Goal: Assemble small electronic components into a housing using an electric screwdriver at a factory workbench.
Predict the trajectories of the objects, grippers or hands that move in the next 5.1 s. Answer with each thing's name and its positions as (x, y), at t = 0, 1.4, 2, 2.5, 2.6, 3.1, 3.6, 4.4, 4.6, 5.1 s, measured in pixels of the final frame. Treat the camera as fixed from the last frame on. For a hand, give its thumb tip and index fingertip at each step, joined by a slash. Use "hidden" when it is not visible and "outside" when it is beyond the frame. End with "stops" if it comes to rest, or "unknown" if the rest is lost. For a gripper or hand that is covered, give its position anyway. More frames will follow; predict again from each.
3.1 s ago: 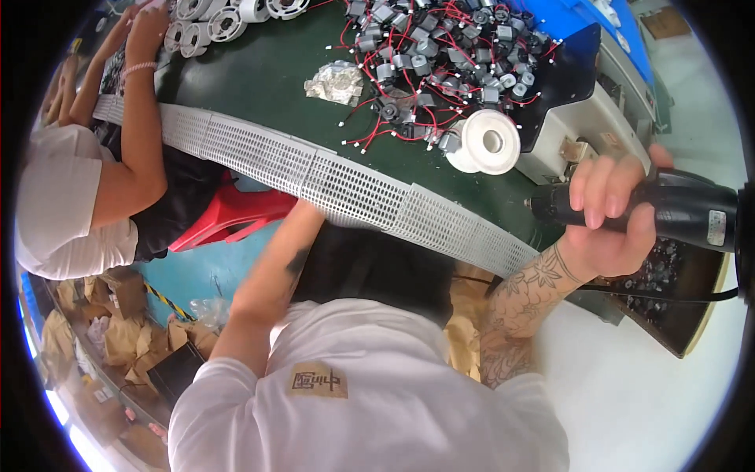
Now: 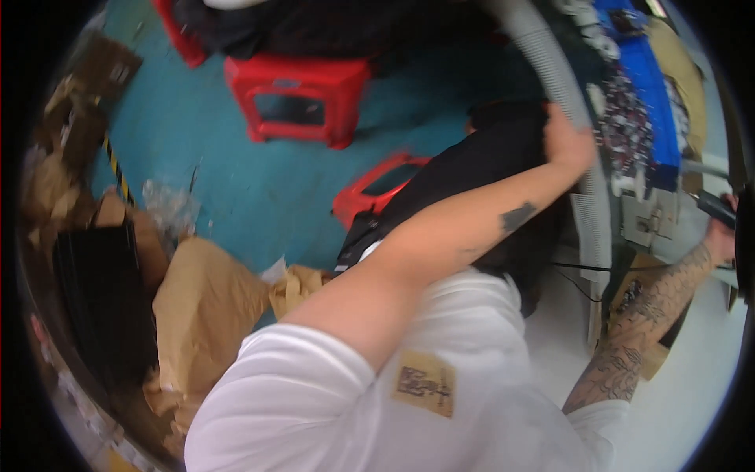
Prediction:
black electric screwdriver: (717, 209) (702, 257) (707, 251) (702, 260) (701, 261) (701, 262) (706, 258) (703, 269) stops
white round plastic housing: hidden hidden (649, 200) (638, 205) (638, 203) (643, 189) (643, 189) (643, 189) (643, 189) (629, 187)
small motor with red and black wires: hidden hidden hidden hidden hidden hidden (664, 109) (652, 190) (647, 188) (631, 186)
left hand: (578, 128)/(558, 107) (663, 114)/(663, 101) (647, 208)/(656, 186) (638, 215)/(651, 196) (637, 214)/(651, 192) (639, 140)/(645, 116) (667, 109)/(661, 106) (652, 193)/(657, 193) (648, 192)/(652, 187) (634, 186)/(633, 177)

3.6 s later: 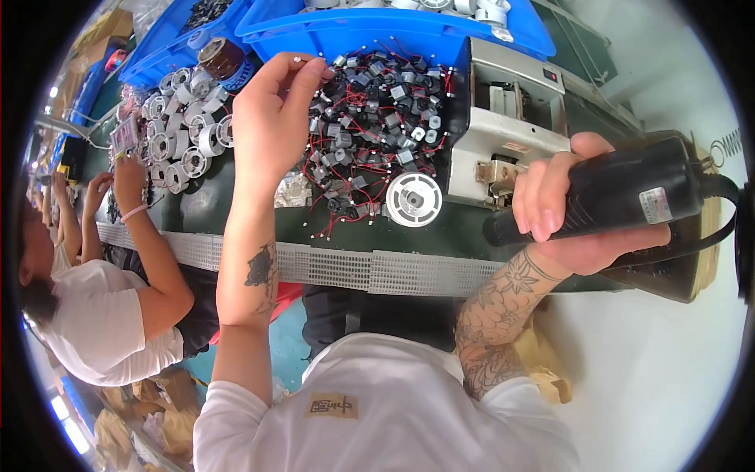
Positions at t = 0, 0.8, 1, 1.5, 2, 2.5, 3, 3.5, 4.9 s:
black electric screwdriver: (611, 192) (625, 208) (624, 203) (621, 201) (617, 194) (576, 177) (559, 173) (538, 179) (588, 204)
small motor with red and black wires: (323, 74) (416, 197) (414, 197) (413, 200) (416, 200) (420, 199) (423, 202) (424, 199) hidden
left hand: (321, 71)/(322, 72) (426, 194)/(433, 182) (424, 194)/(424, 180) (414, 198)/(412, 177) (419, 196)/(418, 180) (423, 197)/(422, 181) (425, 199)/(424, 183) (424, 196)/(428, 172) (439, 10)/outside
right hand: (673, 257)/(581, 115) (679, 303)/(620, 137) (672, 295)/(614, 134) (679, 293)/(611, 134) (672, 295)/(598, 135) (689, 293)/(533, 72) (682, 271)/(510, 74) (660, 285)/(486, 124) (642, 234)/(523, 201)

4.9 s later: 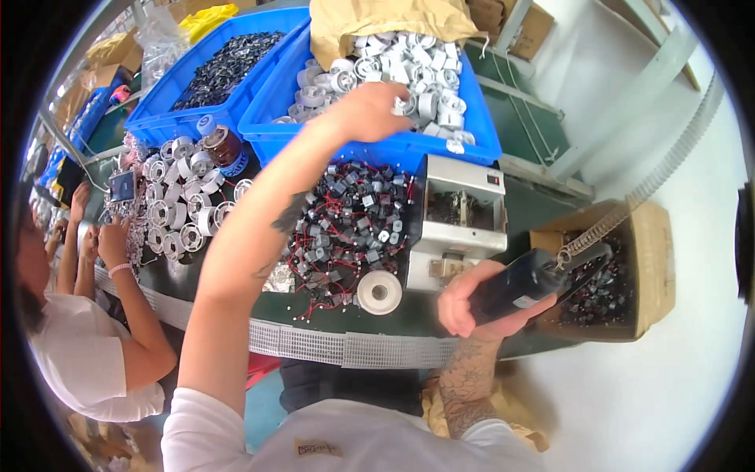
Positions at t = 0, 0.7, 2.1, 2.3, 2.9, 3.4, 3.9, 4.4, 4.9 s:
black electric screwdriver: (516, 287) (518, 277) (528, 288) (525, 288) (535, 290) (549, 284) stops
white round plastic housing: hidden (459, 111) (379, 290) stops
small motor with red and black wires: hidden hidden hidden (328, 178) (380, 287) stops
left hand: (407, 121)/(400, 98) (479, 111)/(456, 96) (350, 199)/(341, 183) (337, 193)/(325, 177) (388, 284)/(366, 274) (368, 320)/(371, 286) (385, 277)/(382, 267) (392, 284)/(387, 271) (383, 284)/(376, 268)
right hand: (570, 299)/(460, 292) (565, 288)/(466, 285) (579, 304)/(475, 299) (573, 312)/(468, 302) (562, 322)/(478, 298) (595, 348)/(532, 243) (594, 344)/(524, 237) (595, 340)/(530, 234) (599, 339)/(521, 238)

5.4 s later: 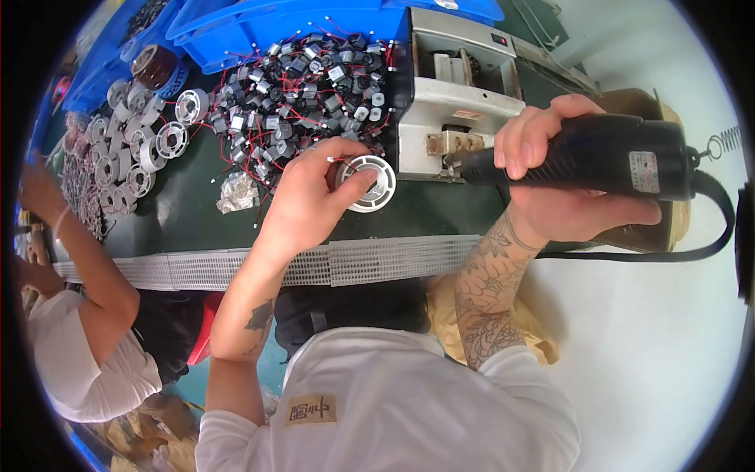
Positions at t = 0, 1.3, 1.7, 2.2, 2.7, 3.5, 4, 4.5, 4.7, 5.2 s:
black electric screwdriver: (586, 153) (512, 110) (585, 178) (560, 153) (555, 148) (550, 162) (559, 152) (570, 156) (571, 154) (594, 170)
white round plastic housing: (366, 183) (364, 179) (270, 161) hidden hidden hidden hidden hidden hidden hidden
small motor with red and black wires: (366, 182) (364, 179) (268, 161) hidden hidden hidden hidden hidden hidden hidden
small motor with red and black wires: hidden hidden hidden hidden hidden hidden (234, 91) (350, 173) (364, 182) (366, 181)
left hand: (370, 176)/(364, 159) (372, 175)/(364, 155) (242, 149)/(241, 138) outside outside (388, 217)/(366, 194) (237, 94)/(223, 94) (345, 185)/(348, 153) (362, 197)/(365, 171) (366, 176)/(376, 153)
right hand: (658, 236)/(561, 87) (643, 199)/(437, 41) (665, 242)/(582, 99) (633, 207)/(517, 112) (625, 195)/(510, 112) (637, 214)/(532, 110) (636, 209)/(523, 104) (639, 213)/(537, 109) (642, 214)/(541, 104) (664, 260)/(591, 95)

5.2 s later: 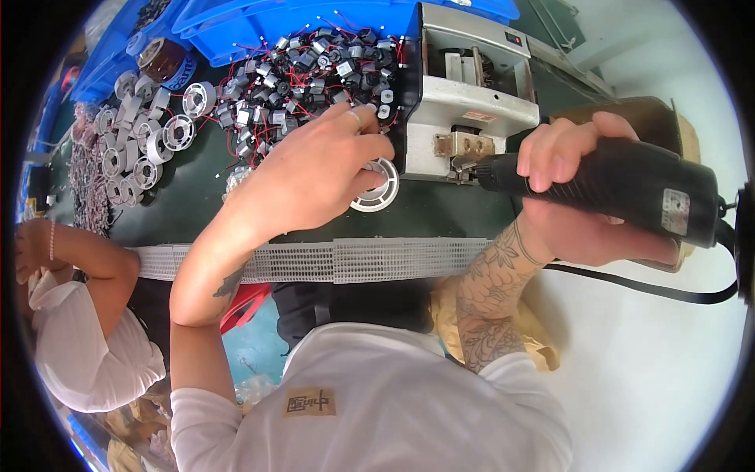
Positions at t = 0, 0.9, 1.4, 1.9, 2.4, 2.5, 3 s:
black electric screwdriver: (608, 183) (583, 180) (520, 157) (508, 148) (577, 170) (564, 167) (559, 150)
white round plastic housing: (372, 184) (373, 182) (376, 182) (374, 178) (159, 127) hidden hidden
small motor with red and black wires: (372, 181) (373, 181) (378, 181) (375, 177) (160, 127) hidden hidden
left hand: (371, 176)/(382, 153) (372, 177)/(373, 157) (375, 179)/(379, 158) (374, 177)/(374, 152) (146, 116)/(140, 119) (110, 112)/(105, 118) outside
right hand: (672, 283)/(608, 103) (691, 299)/(564, 42) (664, 261)/(451, 42) (653, 269)/(421, 62) (659, 236)/(554, 96) (654, 239)/(543, 96) (630, 207)/(505, 100)

